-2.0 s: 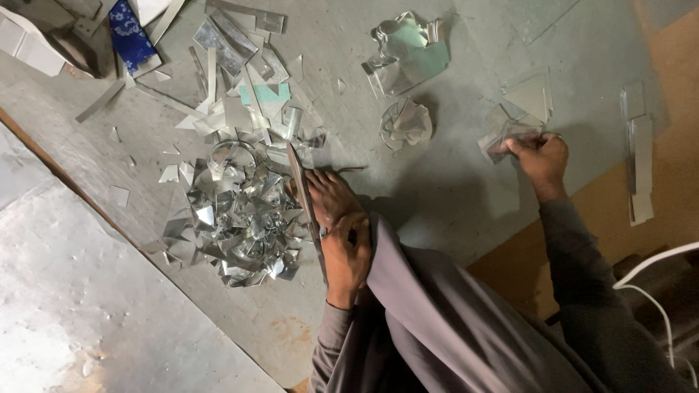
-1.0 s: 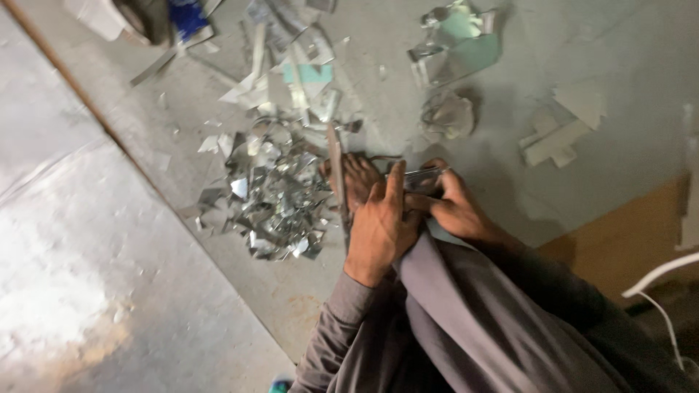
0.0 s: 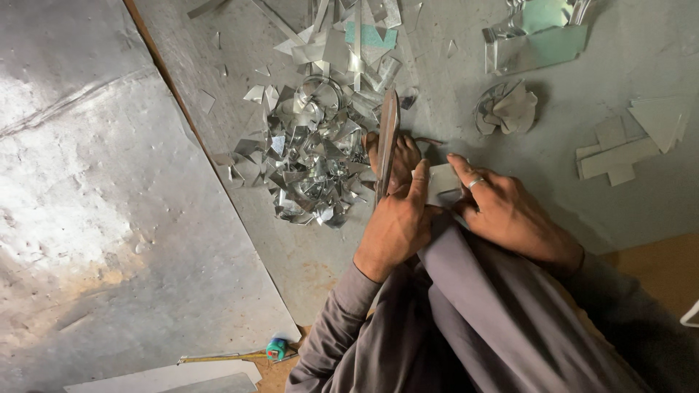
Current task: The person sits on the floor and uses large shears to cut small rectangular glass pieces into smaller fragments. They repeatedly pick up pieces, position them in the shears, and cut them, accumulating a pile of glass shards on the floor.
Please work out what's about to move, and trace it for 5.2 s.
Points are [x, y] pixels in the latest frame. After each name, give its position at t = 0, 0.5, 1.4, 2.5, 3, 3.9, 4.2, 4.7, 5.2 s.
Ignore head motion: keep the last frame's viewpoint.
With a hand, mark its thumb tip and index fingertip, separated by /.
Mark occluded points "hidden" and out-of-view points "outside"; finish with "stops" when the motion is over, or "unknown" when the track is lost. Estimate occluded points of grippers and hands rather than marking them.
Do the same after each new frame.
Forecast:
large metal shears: [383, 175] [383, 175] [383, 175] [418, 164] [420, 163] [418, 162] [423, 156] [432, 150] [432, 148]
small shiny sheet piece: [443, 181] [446, 182] [443, 164] [421, 109] [417, 120] [420, 119] [426, 113] stops
left hand: [437, 210]/[423, 156] [425, 213]/[415, 155] [424, 211]/[409, 165] [395, 269]/[375, 230] [397, 270]/[377, 229] [394, 254]/[381, 237] [398, 250]/[383, 233] [404, 240]/[385, 216] [403, 240]/[390, 226]
right hand: [469, 203]/[455, 152] [450, 212]/[453, 153] [442, 170]/[453, 153] [425, 127]/[426, 96] [424, 137]/[413, 102] [427, 137]/[428, 104] [429, 133]/[438, 102] [419, 131]/[435, 93] [422, 132]/[431, 93]

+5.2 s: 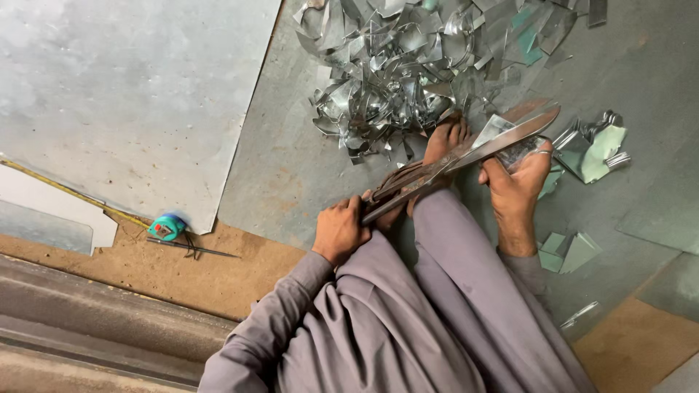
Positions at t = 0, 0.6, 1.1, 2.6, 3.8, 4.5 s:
small shiny sheet piece: [506, 140] [489, 144] [491, 140] [492, 139] [472, 151] [483, 150]
left hand: [363, 224]/[358, 204] [357, 242]/[354, 195] [360, 233]/[354, 192] [357, 219]/[350, 203] [357, 228]/[356, 189] [358, 225]/[358, 200]
right hand: [484, 152]/[518, 132] [469, 159]/[511, 140] [473, 153]/[507, 138] [479, 157]/[505, 135] [467, 166]/[487, 145] [489, 158]/[491, 153]

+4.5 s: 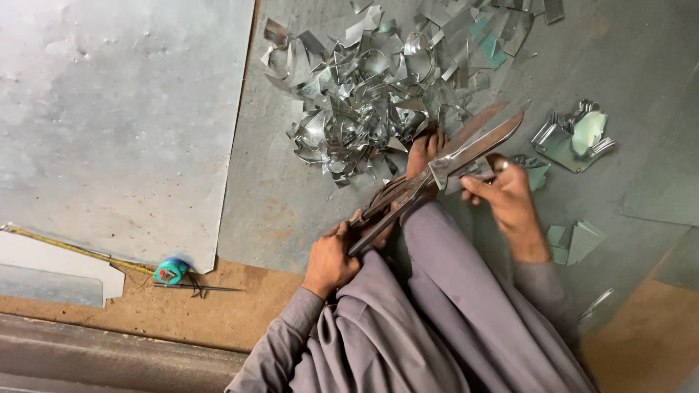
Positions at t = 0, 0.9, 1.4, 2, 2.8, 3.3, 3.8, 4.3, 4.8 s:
small shiny sheet piece: [459, 170] [457, 170] [464, 155] [457, 153] [448, 159] [448, 159] [449, 155] [445, 172] [443, 168]
right hand: [465, 178]/[467, 172] [461, 177]/[458, 196] [473, 169]/[482, 179] [470, 165]/[473, 159] [453, 176]/[448, 159] [451, 178]/[451, 163] [449, 174]/[458, 172] [446, 188]/[456, 187] [441, 185]/[449, 182]

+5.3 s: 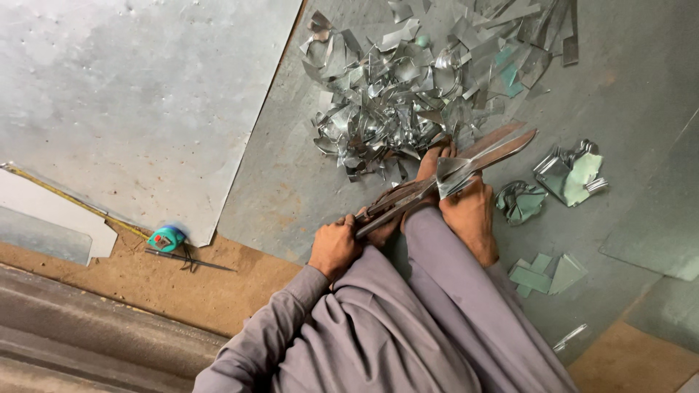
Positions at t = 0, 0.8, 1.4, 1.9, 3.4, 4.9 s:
large metal shears: [431, 188] [436, 169] stops
small shiny sheet piece: [453, 175] [451, 217] [431, 220] [425, 221] [538, 256] [538, 267]
rectangular silver-green strip: [530, 278] [530, 278] [530, 278] [530, 278] [517, 262] [514, 274]
left hand: [356, 240]/[349, 223] [427, 210]/[422, 197] [455, 213]/[453, 209] [454, 211]/[452, 204] [448, 211]/[446, 205] [448, 213]/[448, 207]
right hand: [445, 184]/[461, 181] [453, 217]/[462, 239] [469, 216]/[465, 209] [456, 226]/[452, 221] [503, 281]/[509, 259] [507, 287]/[509, 277]

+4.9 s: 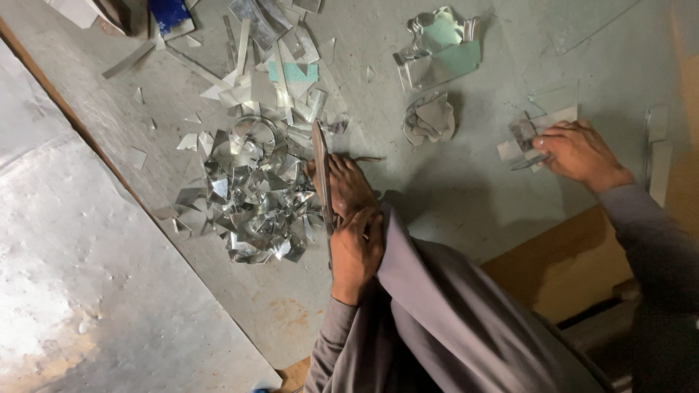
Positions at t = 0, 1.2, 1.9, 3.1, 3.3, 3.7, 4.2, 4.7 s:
small shiny sheet piece: [558, 116] [550, 141] stops
rectangular silver-green strip: [530, 156] [385, 190] hidden [327, 244] [347, 144] [324, 126] [317, 166] [314, 174]
left hand: [377, 217]/[376, 209] [408, 242]/[376, 185] [392, 216]/[385, 173] [317, 256]/[308, 203] [336, 278]/[291, 249] [344, 294]/[320, 267] [347, 299]/[321, 265] [344, 291]/[329, 270]
right hand: [549, 159]/[540, 148] [391, 197]/[386, 171] [396, 213]/[390, 188] [364, 250]/[370, 254] [363, 166]/[385, 165] [345, 144]/[356, 142] [347, 186]/[355, 200] [346, 190]/[348, 201]

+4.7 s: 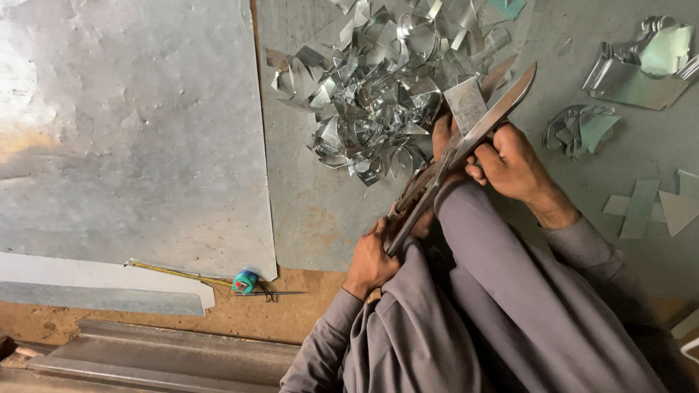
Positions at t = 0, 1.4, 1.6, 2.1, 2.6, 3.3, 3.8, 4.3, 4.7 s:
large metal shears: [448, 162] [450, 158] [452, 160] [450, 158] [449, 161] [450, 160] [446, 163] [447, 158] [476, 147]
rectangular silver-green strip: [470, 111] [476, 100] [463, 116] [459, 120] [459, 124] [459, 124] [457, 124] [467, 104] [526, 92]
left hand: [398, 246]/[390, 220] [403, 253]/[383, 213] [403, 256]/[383, 214] [405, 260]/[383, 215] [403, 258]/[381, 216] [399, 247]/[394, 219] [398, 242]/[391, 224] [396, 250]/[382, 215] [452, 186]/[450, 160]
right hand: [477, 148]/[474, 159] [493, 131]/[504, 150] [493, 136]/[502, 147] [495, 132]/[496, 137] [495, 136]/[496, 138] [492, 132]/[488, 131] [493, 132]/[484, 131] [497, 121]/[507, 132] [544, 133]/[541, 145]

